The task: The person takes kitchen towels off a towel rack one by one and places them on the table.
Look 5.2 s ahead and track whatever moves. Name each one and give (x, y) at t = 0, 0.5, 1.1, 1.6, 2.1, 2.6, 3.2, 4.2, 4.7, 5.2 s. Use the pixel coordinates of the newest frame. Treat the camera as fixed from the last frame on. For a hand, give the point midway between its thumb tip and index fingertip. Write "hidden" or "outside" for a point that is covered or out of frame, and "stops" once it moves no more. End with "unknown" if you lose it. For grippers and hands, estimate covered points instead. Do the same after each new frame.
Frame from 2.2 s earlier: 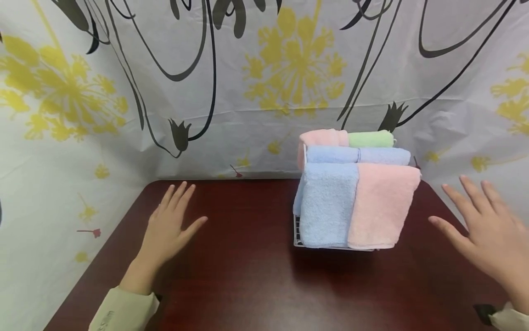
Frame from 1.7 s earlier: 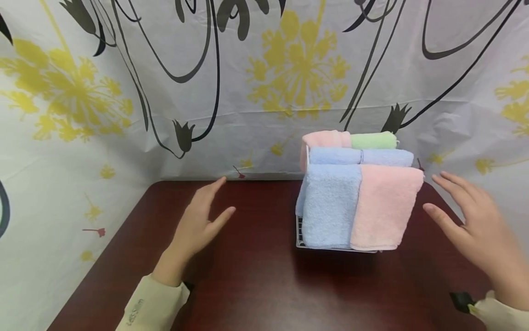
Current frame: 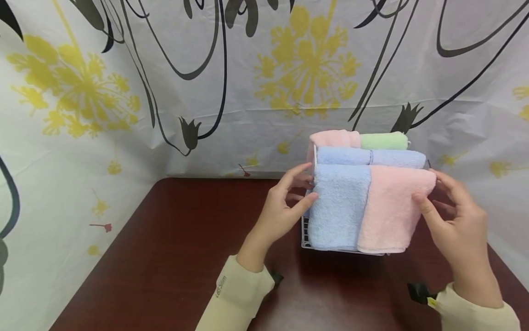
light blue towel: (339, 207) (339, 207) (338, 206) (337, 205) (339, 193) (342, 177) (339, 167) (305, 136) (276, 132) (258, 144)
left hand: (319, 180) (328, 177) (338, 174) (339, 173) (339, 159) (338, 145) (327, 133) (276, 112) (247, 112) (231, 123)

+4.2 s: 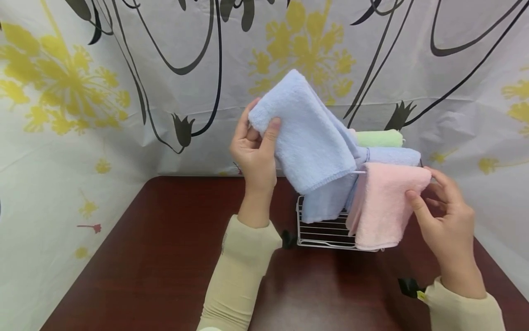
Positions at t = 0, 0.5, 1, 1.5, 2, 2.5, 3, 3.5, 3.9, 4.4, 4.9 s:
light blue towel: (304, 133) (274, 129) (254, 142) (226, 158) (206, 175) (195, 203) (196, 207) (198, 207) stops
left hand: (274, 109) (245, 108) (228, 120) (204, 135) (190, 145) (189, 170) (197, 178) (200, 178) (203, 179) stops

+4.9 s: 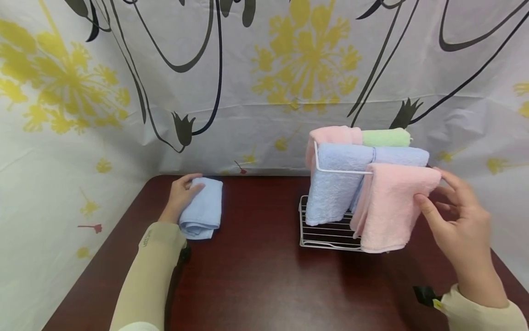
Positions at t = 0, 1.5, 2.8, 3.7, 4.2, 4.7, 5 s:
left hand: (206, 179) (191, 190) (234, 185) (319, 196) (355, 201) (378, 190) (387, 184)

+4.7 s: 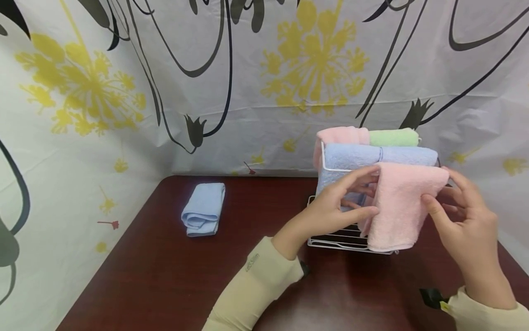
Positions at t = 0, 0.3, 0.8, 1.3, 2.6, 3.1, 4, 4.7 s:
pink towel: (403, 207) (403, 207) (404, 207) (396, 205) (363, 183) (350, 166) (314, 139) (281, 138)
left hand: (384, 190) (393, 183) (403, 179) (393, 180) (353, 159) (329, 145) (276, 131) (246, 128)

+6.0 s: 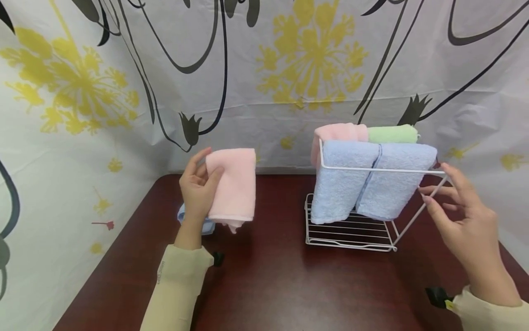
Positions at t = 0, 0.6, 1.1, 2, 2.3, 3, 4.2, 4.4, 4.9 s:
pink towel: (231, 187) (235, 199) (233, 201) (232, 205) (233, 205) (227, 196) stops
left hand: (221, 158) (230, 171) (232, 174) (233, 182) (232, 181) (222, 183) (282, 154) (297, 148) (335, 143)

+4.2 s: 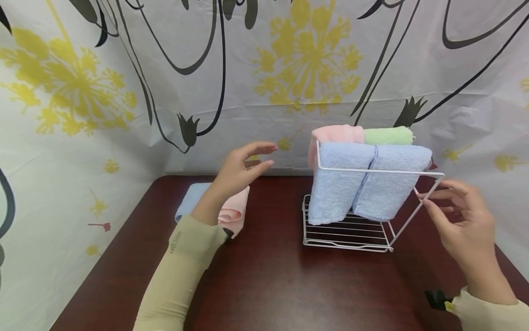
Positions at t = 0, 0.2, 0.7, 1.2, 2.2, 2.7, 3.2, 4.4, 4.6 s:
light blue towel: (340, 182) (340, 182) (340, 182) (340, 182) (338, 184) (339, 183) (342, 180) (342, 165) (341, 160)
left hand: (280, 155) (294, 149) (332, 145) (346, 150) (347, 151) (346, 150) (346, 145) (342, 128) (340, 124)

